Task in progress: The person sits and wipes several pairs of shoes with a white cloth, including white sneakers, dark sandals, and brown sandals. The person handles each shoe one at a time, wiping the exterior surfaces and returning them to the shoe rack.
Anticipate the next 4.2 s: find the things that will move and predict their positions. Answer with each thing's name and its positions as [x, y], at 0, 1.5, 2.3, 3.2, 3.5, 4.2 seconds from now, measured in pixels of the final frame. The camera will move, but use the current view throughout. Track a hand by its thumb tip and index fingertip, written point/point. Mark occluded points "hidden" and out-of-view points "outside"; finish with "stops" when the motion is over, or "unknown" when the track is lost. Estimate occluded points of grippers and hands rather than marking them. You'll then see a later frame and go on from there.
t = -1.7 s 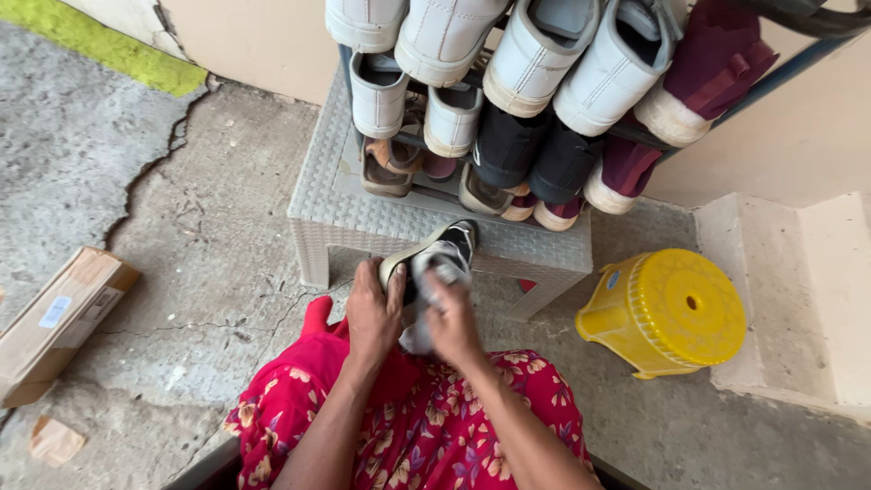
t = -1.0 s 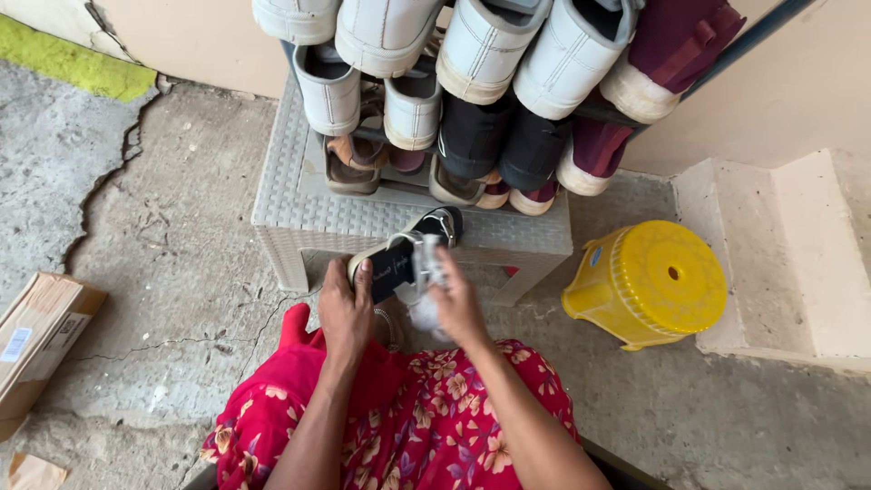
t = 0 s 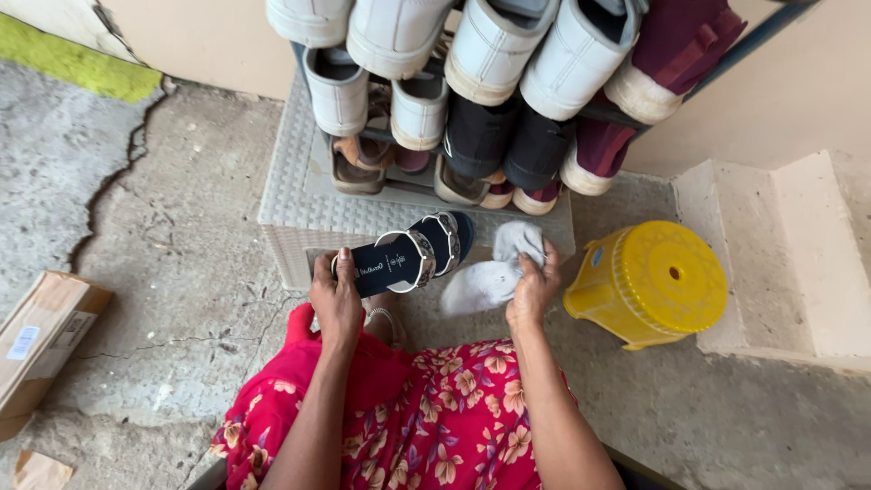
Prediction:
dark sandal with two patterned straps: [403, 257] [405, 268] [402, 264] [430, 277] [423, 274] [418, 260]
white wiping cloth: [495, 271] [450, 302] [418, 298] [424, 305] [417, 306] [417, 313]
left hand: [345, 252]/[345, 258] [343, 258]/[352, 277] [350, 260]/[352, 272] [375, 264]/[370, 272] [371, 260]/[364, 266] [375, 261]/[359, 263]
right hand: [523, 252]/[536, 230] [455, 279]/[463, 245] [428, 265]/[424, 261] [420, 306]/[410, 277] [398, 325]/[406, 276] [402, 319]/[407, 288]

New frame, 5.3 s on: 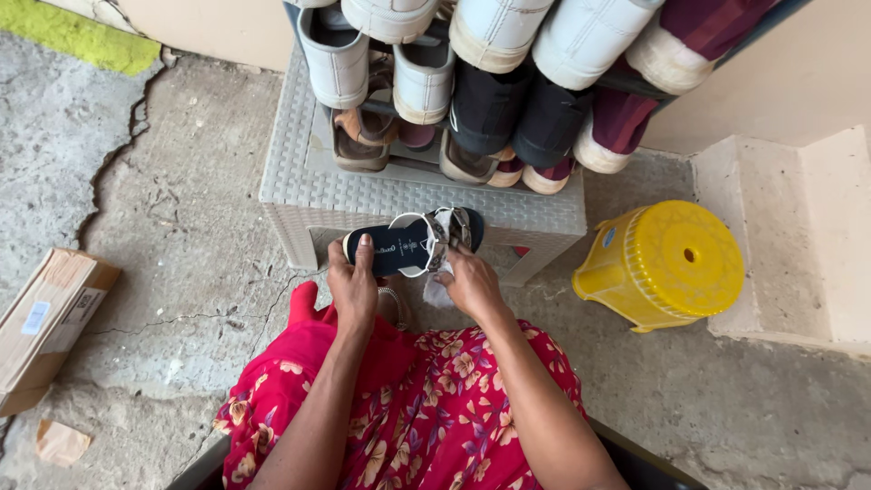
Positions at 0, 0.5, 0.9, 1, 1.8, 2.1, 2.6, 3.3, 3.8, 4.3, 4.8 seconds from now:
dark sandal with two patterned straps: [414, 242] [400, 230] [404, 229] [408, 232] [427, 228] [418, 228] [423, 227] [413, 231] [415, 232] [417, 233] [421, 257]
white wiping cloth: [438, 283] [452, 267] [419, 235] [436, 264] [407, 260] [420, 272] [415, 286] [441, 269] [461, 244] [455, 285] [475, 273]
left hand: [362, 238]/[360, 241] [352, 236]/[352, 240] [357, 235]/[353, 233] [356, 235]/[354, 232] [382, 236]/[383, 229] [371, 234]/[384, 232] [370, 233]/[380, 243] [367, 242]/[374, 242] [384, 244]/[378, 240] [378, 245]/[375, 239] [374, 248]/[376, 244]
right hand: [437, 277]/[448, 248] [472, 247]/[473, 234] [417, 260]/[423, 243] [432, 251]/[436, 243] [403, 273]/[398, 264] [420, 257]/[417, 251] [420, 291]/[413, 275] [448, 265]/[446, 260] [463, 231]/[471, 216] [459, 249]/[454, 233] [469, 256]/[475, 241]

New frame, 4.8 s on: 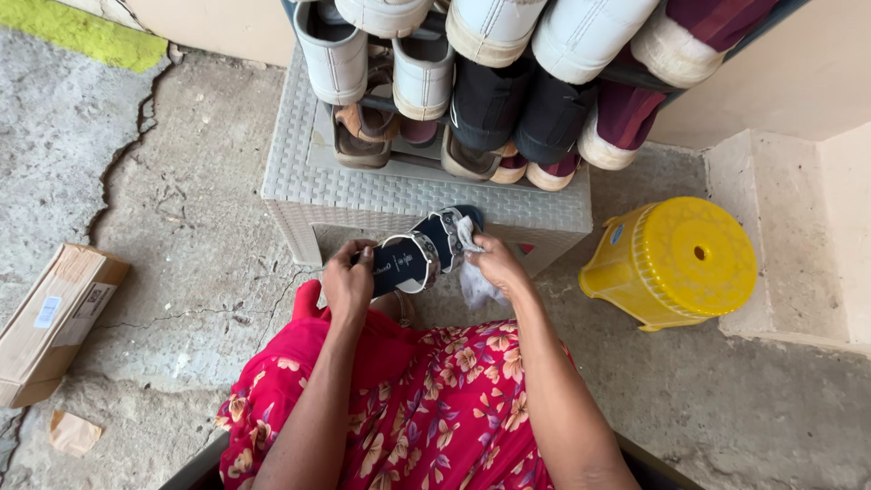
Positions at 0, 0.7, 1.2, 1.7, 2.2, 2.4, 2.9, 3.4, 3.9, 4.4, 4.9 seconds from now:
dark sandal with two patterned straps: [415, 256] [421, 249] [419, 252] [409, 264] [411, 262] [408, 260] [418, 256] [385, 253] [412, 258] [426, 261] [396, 227]
white wiping cloth: [474, 269] [486, 243] [464, 235] [437, 298] [454, 266] [468, 259] [411, 285] [417, 327] [471, 270] [454, 308] [462, 284]
left hand: [367, 247]/[370, 243] [376, 246]/[377, 237] [387, 247]/[387, 231] [387, 246]/[379, 230] [370, 239]/[369, 238] [363, 237]/[368, 240] [383, 239]/[375, 243] [337, 229]/[337, 234] [345, 228]/[359, 235] [384, 238]/[386, 234] [319, 227]/[341, 229]
right hand: [467, 253]/[473, 237] [497, 223]/[505, 206] [468, 223]/[470, 199] [445, 258]/[439, 251] [441, 236]/[442, 226] [475, 239]/[471, 235] [397, 309]/[392, 261] [429, 322]/[415, 312] [475, 264]/[474, 244] [454, 287]/[448, 237] [480, 257]/[474, 235]

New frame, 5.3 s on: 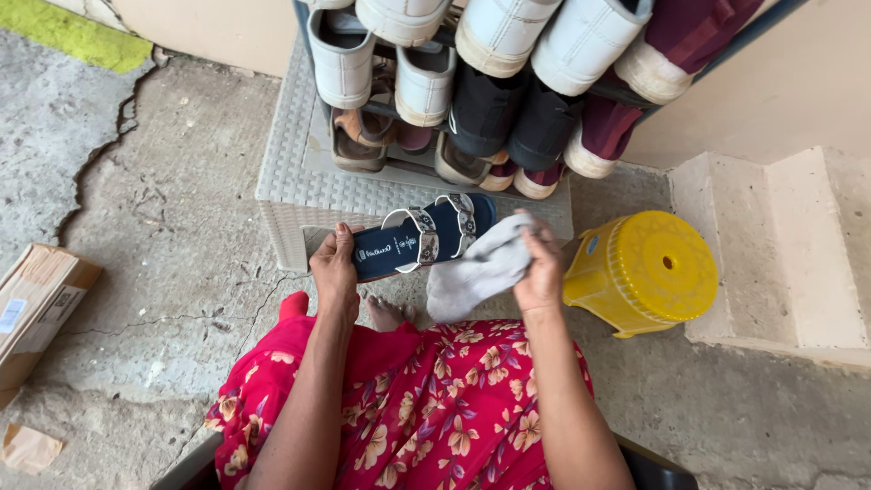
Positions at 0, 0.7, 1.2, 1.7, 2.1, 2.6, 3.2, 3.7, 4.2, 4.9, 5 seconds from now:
dark sandal with two patterned straps: [414, 238] [415, 249] [415, 253] [417, 248] [420, 253] [420, 257] [420, 253] [417, 254] [407, 244] [412, 248] [416, 252]
white wiping cloth: [480, 268] [470, 287] [468, 283] [480, 273] [493, 258] [485, 273] [473, 276] [480, 267] [471, 267] [444, 273] [427, 281]
right hand: [525, 233]/[525, 216] [497, 235]/[470, 238] [493, 233]/[465, 241] [510, 237]/[515, 234] [509, 236]/[516, 232] [496, 241]/[503, 234] [480, 242]/[483, 230] [492, 240]/[495, 225] [484, 244]/[487, 224] [452, 258]/[453, 228] [435, 277]/[431, 231]

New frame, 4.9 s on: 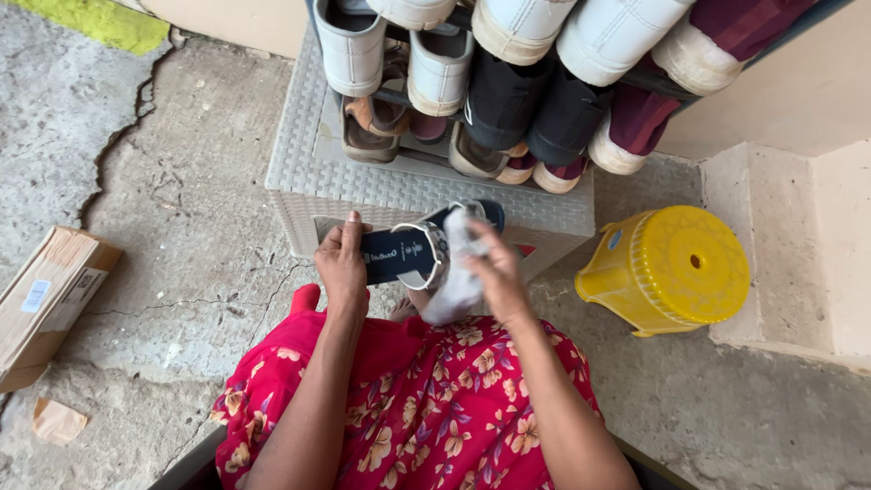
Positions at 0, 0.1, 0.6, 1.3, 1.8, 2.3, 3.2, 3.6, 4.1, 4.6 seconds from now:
dark sandal with two patterned straps: [422, 246] [426, 250] [439, 257] [414, 244] [423, 238] [430, 242] [440, 257] [410, 272] [409, 271] [414, 254]
white wiping cloth: [456, 272] [437, 282] [425, 299] [431, 308] [475, 277] [490, 273] [423, 309] [459, 288] [398, 330] [512, 318]
left hand: [352, 215]/[369, 232] [358, 215]/[374, 235] [363, 218]/[377, 238] [342, 218]/[357, 233] [341, 220]/[364, 233] [359, 221]/[376, 236] [393, 226]/[393, 226] [392, 234]/[394, 233] [351, 231]/[355, 236] [316, 220]/[341, 230]
right hand: [464, 258]/[466, 225] [446, 278]/[443, 228] [432, 289]/[417, 257] [436, 296]/[425, 281] [488, 248]/[488, 235] [529, 238]/[538, 228] [412, 364]/[403, 354] [491, 279]/[494, 247] [424, 331]/[415, 283] [559, 285]/[570, 251]

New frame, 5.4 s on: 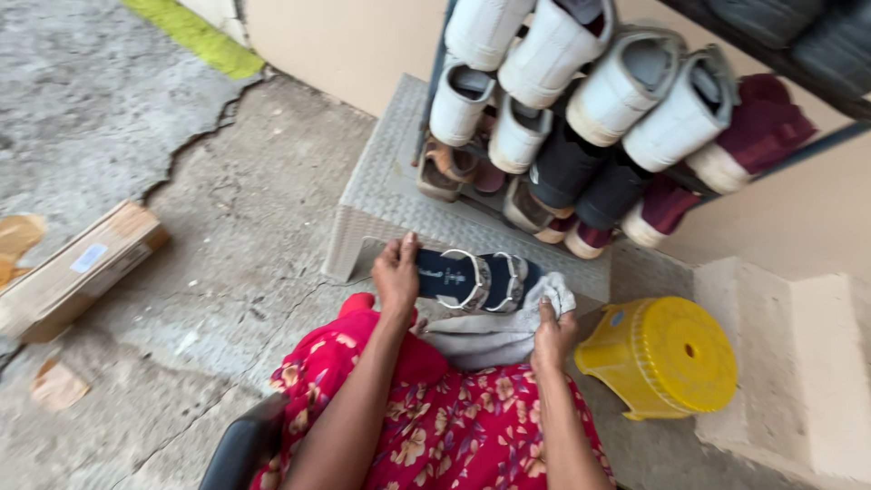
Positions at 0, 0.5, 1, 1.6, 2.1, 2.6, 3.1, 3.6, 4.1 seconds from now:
dark sandal with two patterned straps: [470, 280] [472, 275] [463, 271] [469, 281] [475, 288] [469, 290] [470, 293] [475, 299] [467, 288]
white wiping cloth: [501, 328] [503, 331] [493, 324] [500, 329] [534, 315] [514, 323] [507, 324] [529, 306] [521, 294]
left hand: [409, 234]/[413, 246] [414, 232]/[418, 249] [403, 229]/[410, 242] [421, 233]/[423, 250] [427, 236]/[431, 253] [429, 235]/[431, 252] [430, 235]/[432, 252] [432, 238]/[435, 257] [419, 236]/[426, 256]
right hand: [544, 299]/[552, 283] [515, 307]/[514, 297] [504, 310]/[501, 305] [507, 312]/[507, 317] [547, 297]/[550, 285] [532, 299]/[531, 284] [521, 303]/[523, 285] [535, 301]/[531, 284] [526, 295]/[531, 278]

